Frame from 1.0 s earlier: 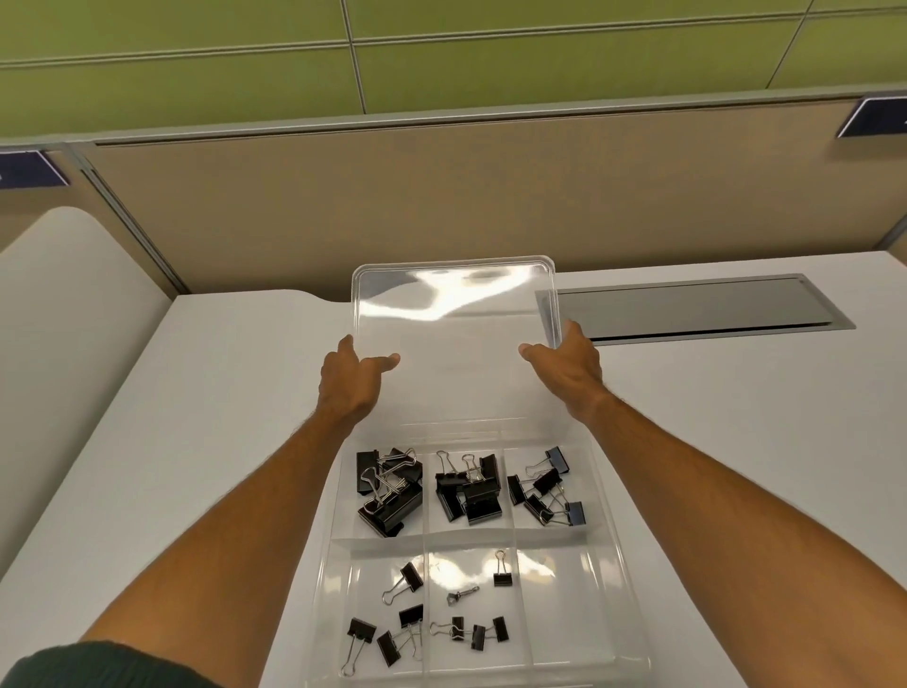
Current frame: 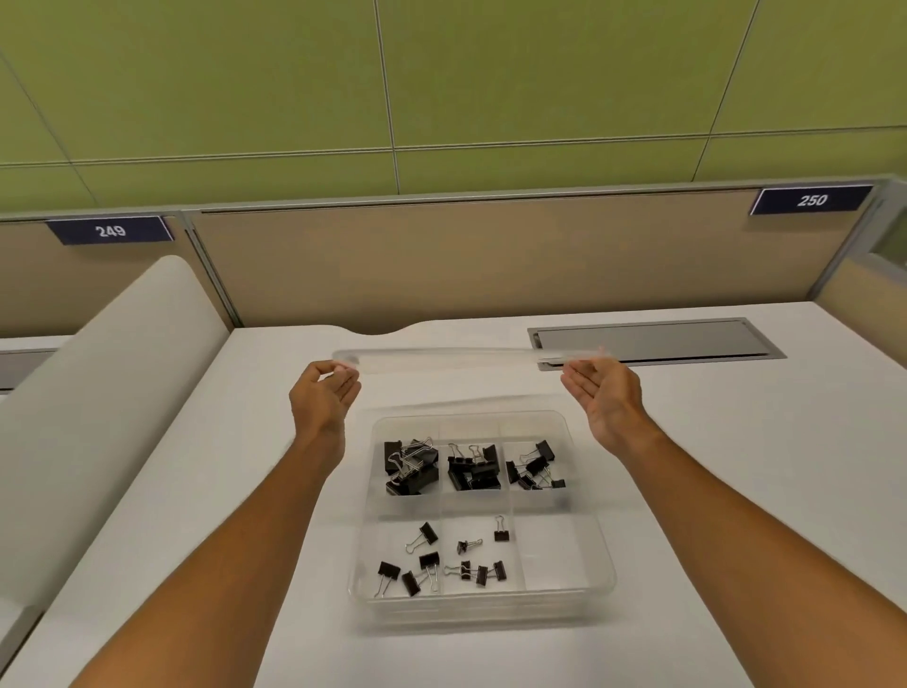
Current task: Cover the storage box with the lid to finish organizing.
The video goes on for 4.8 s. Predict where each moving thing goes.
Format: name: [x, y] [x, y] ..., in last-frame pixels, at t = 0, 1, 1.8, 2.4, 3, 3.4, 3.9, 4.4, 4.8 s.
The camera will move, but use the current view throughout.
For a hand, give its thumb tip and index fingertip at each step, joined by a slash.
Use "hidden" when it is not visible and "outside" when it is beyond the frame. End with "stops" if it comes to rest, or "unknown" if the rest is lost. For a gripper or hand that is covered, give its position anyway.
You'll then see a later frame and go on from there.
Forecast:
clear plastic lid with orange dot: [468, 357] [481, 494] stops
left hand: [342, 381]/[348, 371] [368, 482]/[362, 466] [369, 493]/[363, 476] [398, 489]/[365, 470] [453, 584]/[394, 474] [452, 583]/[394, 474] [400, 604]/[388, 485] [388, 607]/[384, 489] [388, 544]/[377, 491]
right hand: [591, 355]/[578, 356] [579, 464]/[587, 465] [579, 471]/[586, 468] [557, 476]/[579, 451] [510, 587]/[533, 467] [513, 591]/[531, 468] [573, 602]/[560, 474] [589, 601]/[565, 473] [575, 563]/[564, 470]

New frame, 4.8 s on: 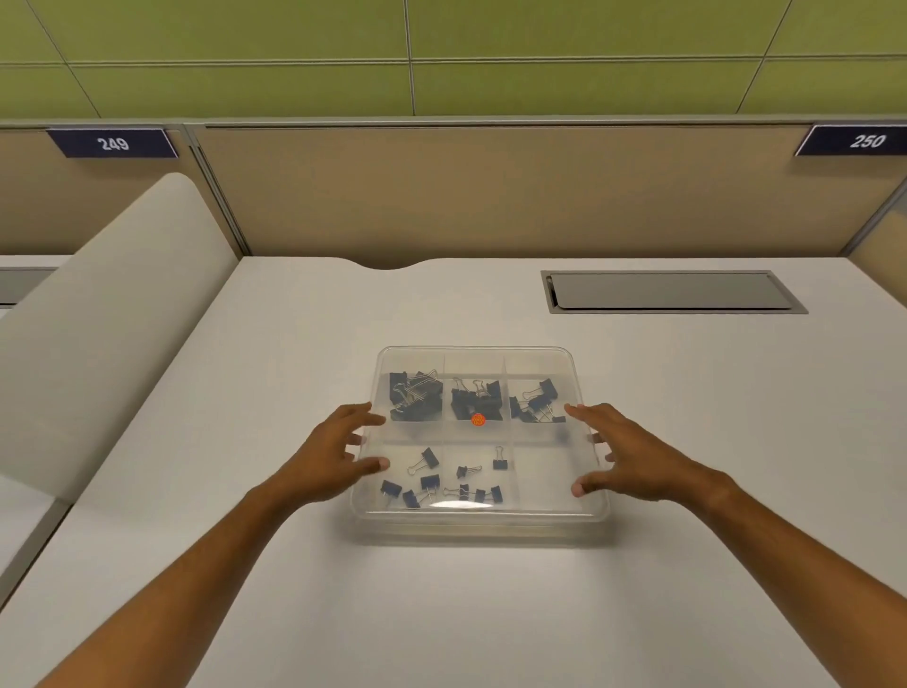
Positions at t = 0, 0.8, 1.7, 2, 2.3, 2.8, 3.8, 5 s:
left hand: [390, 462]/[381, 414] [385, 346]/[385, 359] [386, 338]/[386, 361] [388, 337]/[381, 356] [441, 337]/[400, 352] [443, 345]/[401, 332] [462, 515]/[465, 415] [384, 506]/[380, 418]
right hand: [568, 489]/[566, 406] [578, 429]/[580, 408] [562, 337]/[561, 361] [559, 338]/[561, 356] [512, 341]/[538, 353] [510, 349]/[539, 338] [486, 515]/[479, 416] [555, 528]/[564, 421]

